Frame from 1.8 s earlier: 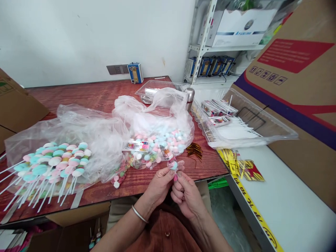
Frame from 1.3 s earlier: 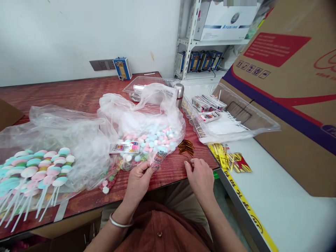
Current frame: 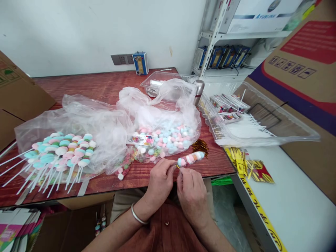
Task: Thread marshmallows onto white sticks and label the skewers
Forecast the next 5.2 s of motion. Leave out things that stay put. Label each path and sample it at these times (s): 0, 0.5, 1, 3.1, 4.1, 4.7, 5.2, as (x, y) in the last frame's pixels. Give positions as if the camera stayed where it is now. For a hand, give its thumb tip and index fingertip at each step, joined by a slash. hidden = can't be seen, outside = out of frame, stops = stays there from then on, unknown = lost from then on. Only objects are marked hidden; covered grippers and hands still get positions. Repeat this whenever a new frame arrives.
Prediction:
wrapped marshmallow skewer: (188, 160) (180, 153) (182, 152) (188, 171) hidden hidden hidden
gold twist tie: (177, 166) (176, 164) (176, 165) (193, 167) hidden hidden hidden
left hand: (173, 165)/(178, 165) (179, 163)/(177, 165) (179, 163)/(178, 164) (178, 183)/(187, 185) (118, 210)/(121, 208) (172, 153)/(173, 146) (158, 159)/(163, 157)
right hand: (181, 174)/(178, 171) (181, 168)/(178, 172) (181, 167)/(181, 175) (187, 176)/(189, 181) (150, 135)/(149, 138) (157, 134)/(157, 131) (149, 134)/(145, 131)

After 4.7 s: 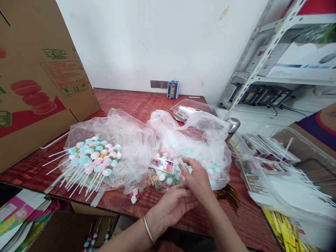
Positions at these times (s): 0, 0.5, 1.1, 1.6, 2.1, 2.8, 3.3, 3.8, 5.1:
printed clear candy wrapper: (164, 165) (160, 165) (189, 180) (186, 187) (187, 189) (187, 193) (180, 198) (177, 189) (180, 189)
pastel marshmallow skewer: hidden hidden hidden hidden hidden hidden hidden (168, 171) (216, 234)
left hand: (195, 194)/(197, 185) (178, 195)/(184, 194) (185, 177)/(183, 175) (190, 181)/(186, 178) (184, 178)/(181, 183) (187, 183)/(187, 182) (182, 184)/(184, 179) (177, 178)/(180, 179) (185, 184)/(180, 181)
right hand: (181, 164)/(180, 160) (171, 161)/(168, 156) (196, 183)/(195, 186) (199, 193)/(202, 211) (205, 196)/(202, 199) (195, 204)/(195, 196) (97, 172)/(99, 183) (175, 204)/(172, 198) outside

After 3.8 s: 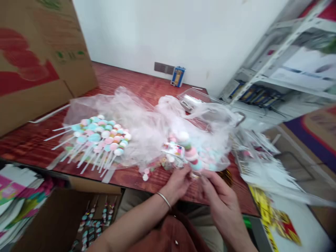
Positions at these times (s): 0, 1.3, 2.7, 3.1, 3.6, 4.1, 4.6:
printed clear candy wrapper: (189, 170) (196, 170) (197, 170) (196, 171) (197, 171) (200, 174) (202, 176)
pastel marshmallow skewer: (190, 153) (226, 204) (225, 204) (227, 204) (222, 204) (211, 195) (202, 190)
left hand: (188, 161)/(190, 162) (200, 165)/(193, 164) (201, 167)/(195, 166) (198, 166)/(194, 166) (201, 167)/(195, 165) (203, 166)/(200, 167) (204, 165)/(201, 168)
right hand: (201, 180)/(194, 176) (260, 246)/(249, 226) (254, 242)/(242, 234) (258, 242)/(242, 236) (253, 243)/(244, 237) (235, 230)/(225, 222) (213, 215)/(209, 219)

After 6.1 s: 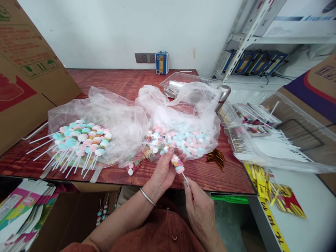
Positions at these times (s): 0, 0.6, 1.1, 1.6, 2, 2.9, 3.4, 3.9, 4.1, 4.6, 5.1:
printed clear candy wrapper: (173, 155) (173, 160) (171, 161) (173, 160) (169, 158) (176, 162) (176, 158) (177, 154) (179, 153) (180, 152) (186, 154)
pastel marshmallow skewer: (176, 162) (175, 163) (173, 164) (175, 163) (173, 163) (178, 165) (177, 162) (178, 158) (180, 156) (181, 155) (186, 157)
left hand: (173, 147)/(177, 149) (172, 147)/(177, 152) (172, 146)/(172, 150) (172, 146)/(174, 144) (161, 142)/(170, 149) (172, 147)/(179, 152) (174, 147)/(178, 149) (183, 151)/(184, 157) (187, 154)/(189, 161) (193, 163)/(196, 162) (195, 166)/(198, 166)
right hand: (188, 186)/(183, 178) (185, 179)/(178, 185) (187, 184)/(184, 192) (190, 180)/(184, 191) (188, 189)/(182, 190) (185, 181)/(182, 182) (185, 184)/(180, 189) (187, 177)/(184, 182) (190, 177)/(183, 180) (192, 170)/(188, 169) (193, 172)/(190, 175)

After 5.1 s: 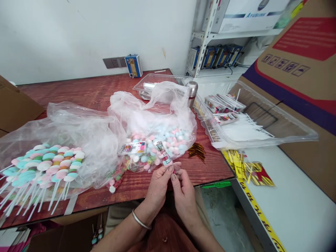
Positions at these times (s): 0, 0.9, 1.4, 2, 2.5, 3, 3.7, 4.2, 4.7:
printed clear candy wrapper: (165, 156) (168, 158) (182, 174) (181, 162) (177, 154) (181, 156) (180, 155) (181, 156) (178, 169)
pastel marshmallow skewer: (166, 159) (168, 161) (180, 174) (179, 163) (176, 157) (179, 158) (178, 156) (179, 157) (180, 172)
gold twist tie: hidden hidden hidden (171, 171) (168, 165) (170, 163) (169, 162) (170, 166) (182, 178)
left hand: (174, 166)/(179, 165) (168, 170)/(168, 176) (165, 177)/(173, 177) (166, 172)/(174, 166) (168, 164)/(170, 162) (166, 167)/(173, 162) (167, 168)/(174, 160) (171, 167)/(172, 164) (173, 180)/(184, 188)
right hand: (174, 172)/(173, 176) (201, 168)/(200, 172) (188, 172)/(188, 181) (176, 177)/(175, 186) (178, 168)/(172, 167) (171, 167)/(168, 168) (169, 165)/(170, 171) (170, 168)/(170, 171) (181, 178)/(185, 187)

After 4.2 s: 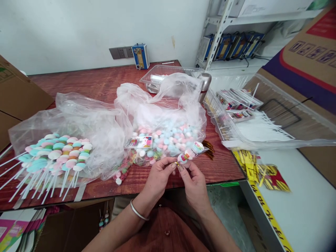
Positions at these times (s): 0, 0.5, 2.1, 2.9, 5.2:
printed clear candy wrapper: (190, 153) (188, 167) hidden hidden hidden
pastel marshmallow skewer: (187, 155) (189, 171) hidden hidden hidden
gold twist tie: (177, 163) (191, 177) hidden hidden hidden
printed clear candy wrapper: hidden hidden (140, 141) (163, 148) hidden
left hand: (178, 165)/(180, 162) (181, 178)/(192, 188) unknown
right hand: (178, 165)/(178, 168) (191, 177)/(195, 187) (147, 138)/(146, 140) (172, 143)/(174, 149) (130, 162)/(133, 162)

